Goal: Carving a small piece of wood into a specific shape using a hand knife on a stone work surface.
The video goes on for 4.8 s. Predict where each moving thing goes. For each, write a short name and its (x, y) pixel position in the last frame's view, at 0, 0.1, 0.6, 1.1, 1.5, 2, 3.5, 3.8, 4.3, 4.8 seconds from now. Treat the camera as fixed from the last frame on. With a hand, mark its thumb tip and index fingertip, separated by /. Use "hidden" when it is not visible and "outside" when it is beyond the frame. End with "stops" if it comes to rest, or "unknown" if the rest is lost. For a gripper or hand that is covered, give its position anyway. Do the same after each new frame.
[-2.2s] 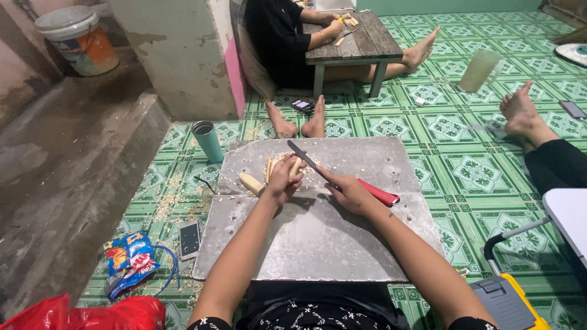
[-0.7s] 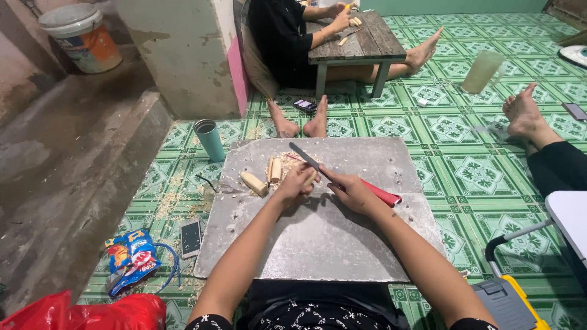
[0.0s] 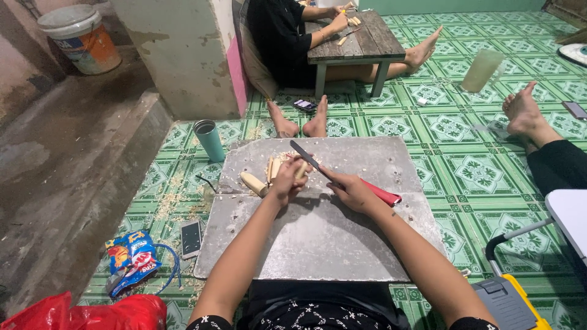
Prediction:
small carved wood piece: (302, 170) (309, 180) (293, 165) (301, 171) (313, 182) (305, 174) (303, 176) (305, 178) (307, 178) (301, 174)
left hand: (301, 162)/(306, 158) (313, 169)/(318, 166) (292, 154)/(298, 148) (302, 162)/(305, 160) (319, 174)/(322, 175) (308, 165)/(311, 161) (308, 167)/(312, 161) (311, 170)/(314, 164) (312, 172)/(313, 167) (307, 167)/(309, 163)
right hand: (325, 184)/(315, 164) (326, 183)/(316, 164) (326, 184)/(315, 164) (328, 182)/(318, 163) (330, 186)/(318, 169) (328, 185)/(318, 165) (336, 176)/(325, 163) (334, 181)/(323, 168) stops

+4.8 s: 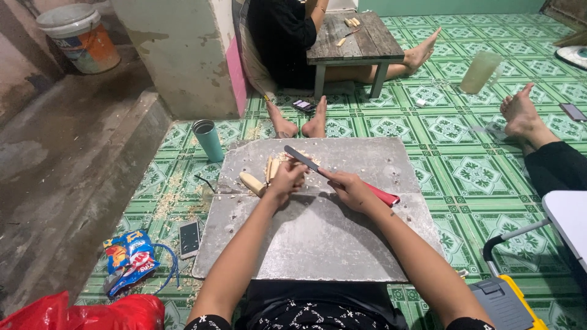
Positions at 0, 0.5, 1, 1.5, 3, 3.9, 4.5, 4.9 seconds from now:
flat metal file: (309, 163) (310, 162) (307, 161) (307, 164) (324, 158) (319, 158) (315, 159) (318, 164)
small carved wood piece: (300, 174) (294, 172) (301, 174) (305, 174) (281, 159) (295, 162) (298, 164) (296, 158)
left hand: (306, 168)/(308, 163) (299, 160)/(300, 153) (313, 165)/(314, 163) (314, 175)/(316, 173) (284, 152)/(281, 143) (297, 161)/(295, 153) (295, 162)/(298, 151) (297, 160)/(296, 145)
right hand: (329, 183)/(318, 169) (330, 181)/(319, 168) (331, 181)/(317, 166) (330, 183)/(316, 168) (345, 169)/(335, 159) (338, 171)/(331, 159) (332, 180)/(322, 166) (336, 175)/(326, 161)

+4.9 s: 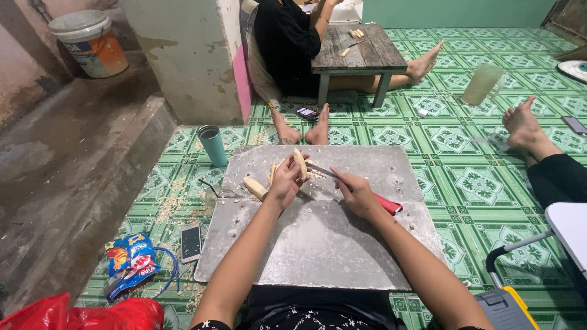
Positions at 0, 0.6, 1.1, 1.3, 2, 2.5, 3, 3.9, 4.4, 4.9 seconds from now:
small carved wood piece: (300, 164) (302, 165) (301, 165) (298, 164) (308, 181) (307, 184) (311, 185) (315, 189) (309, 180) (311, 178)
left hand: (301, 166)/(300, 151) (308, 168)/(302, 156) (307, 168)/(298, 159) (304, 165)/(294, 159) (318, 185)/(308, 178) (314, 184)/(309, 182) (319, 189)/(315, 182) (320, 196)/(321, 186) (317, 186)/(314, 176) (320, 185)/(317, 174)
right hand: (339, 182)/(330, 167) (338, 184)/(329, 172) (330, 189)/(323, 174) (331, 189)/(323, 174) (332, 193)/(325, 181) (341, 195)/(333, 183) (330, 197)/(321, 183) (330, 198)/(323, 186) (330, 196)/(323, 181) (330, 195)/(323, 175)

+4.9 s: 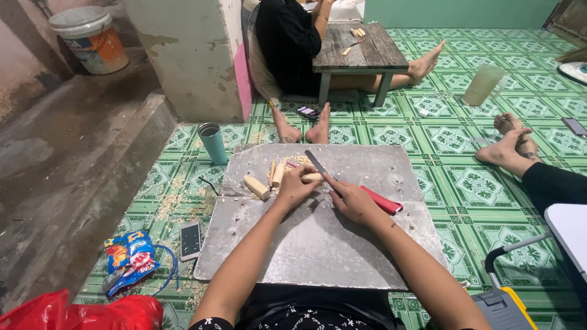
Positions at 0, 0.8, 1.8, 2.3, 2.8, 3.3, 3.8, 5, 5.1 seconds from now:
small carved wood piece: (312, 177) (302, 169) (301, 166) (310, 172) (313, 172) (309, 170) (299, 164) (311, 171) (306, 166)
left hand: (321, 184)/(317, 173) (313, 172)/(304, 162) (310, 170)/(302, 161) (321, 178)/(315, 166) (323, 178)/(315, 166) (318, 173)/(311, 164) (306, 166)/(299, 158) (321, 176)/(315, 165) (315, 171)/(308, 161)

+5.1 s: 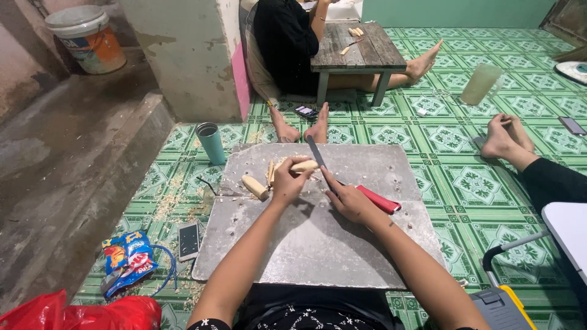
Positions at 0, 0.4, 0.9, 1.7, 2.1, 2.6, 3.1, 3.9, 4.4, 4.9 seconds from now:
left hand: (314, 171)/(307, 160) (322, 177)/(314, 166) (307, 166)/(299, 157) (313, 168)/(308, 158) (306, 163)/(305, 157) (312, 165)/(311, 161) (317, 170)/(315, 162) (319, 170)/(317, 164) stops

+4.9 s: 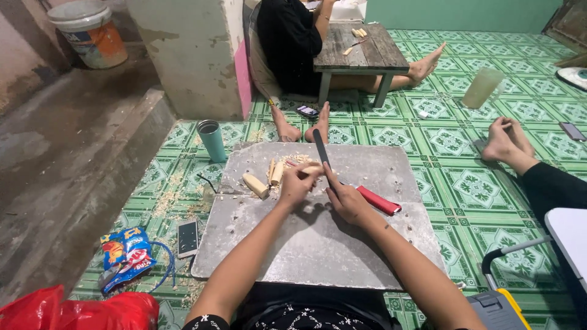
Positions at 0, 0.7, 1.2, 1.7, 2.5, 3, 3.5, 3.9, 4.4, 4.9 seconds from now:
small carved wood piece: (315, 171) (304, 163) (304, 165) (305, 164) (305, 164) (307, 166) (315, 171) (313, 170) (296, 162) (298, 163)
left hand: (323, 172)/(320, 166) (307, 163)/(305, 157) (312, 165)/(310, 158) (313, 167)/(311, 160) (316, 165)/(312, 158) (316, 168)/(313, 160) (320, 172)/(319, 163) (318, 169)/(316, 162) (304, 159)/(303, 154) (306, 160)/(305, 157)

